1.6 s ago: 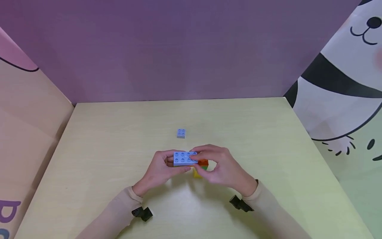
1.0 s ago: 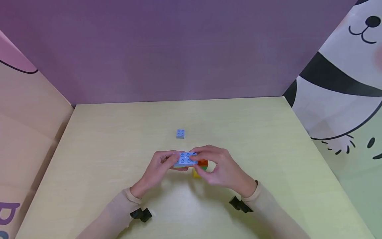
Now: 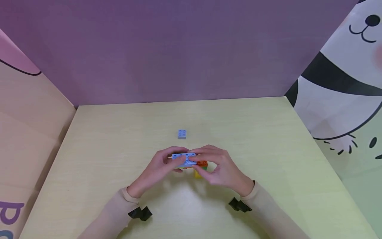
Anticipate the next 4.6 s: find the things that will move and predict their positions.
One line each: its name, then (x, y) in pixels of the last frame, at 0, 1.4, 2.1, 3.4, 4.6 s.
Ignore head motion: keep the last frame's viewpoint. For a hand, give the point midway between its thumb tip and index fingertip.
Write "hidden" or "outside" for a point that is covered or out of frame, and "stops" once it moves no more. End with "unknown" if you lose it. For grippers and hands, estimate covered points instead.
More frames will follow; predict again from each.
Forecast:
small light blue square brick: (182, 134) (182, 134) (182, 133) (184, 134) (199, 142)
left hand: (195, 153) (200, 160) stops
right hand: (198, 163) (201, 138) (191, 134) (193, 133) (209, 141)

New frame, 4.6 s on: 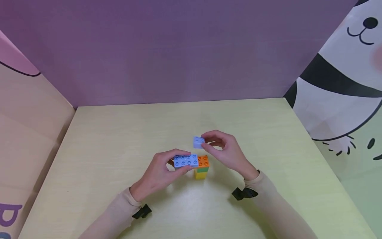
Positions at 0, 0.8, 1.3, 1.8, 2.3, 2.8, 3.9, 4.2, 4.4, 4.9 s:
multicolored L-shaped building block structure: (194, 165) (194, 165) (194, 164) (195, 164) (196, 164) (195, 164) (195, 165) (195, 161) (195, 155) (191, 143)
small light blue square brick: (199, 142) (204, 159) (203, 159) (205, 159) (206, 160) (205, 159) (204, 159) (201, 154) (199, 147) (194, 134)
left hand: (199, 161) (199, 161) (199, 161) (200, 161) (201, 162) (199, 161) (190, 161) (186, 154) (184, 147) (182, 135)
right hand: (209, 142) (212, 157) (210, 160) (211, 160) (211, 161) (211, 160) (210, 168) (210, 166) (209, 162) (206, 153)

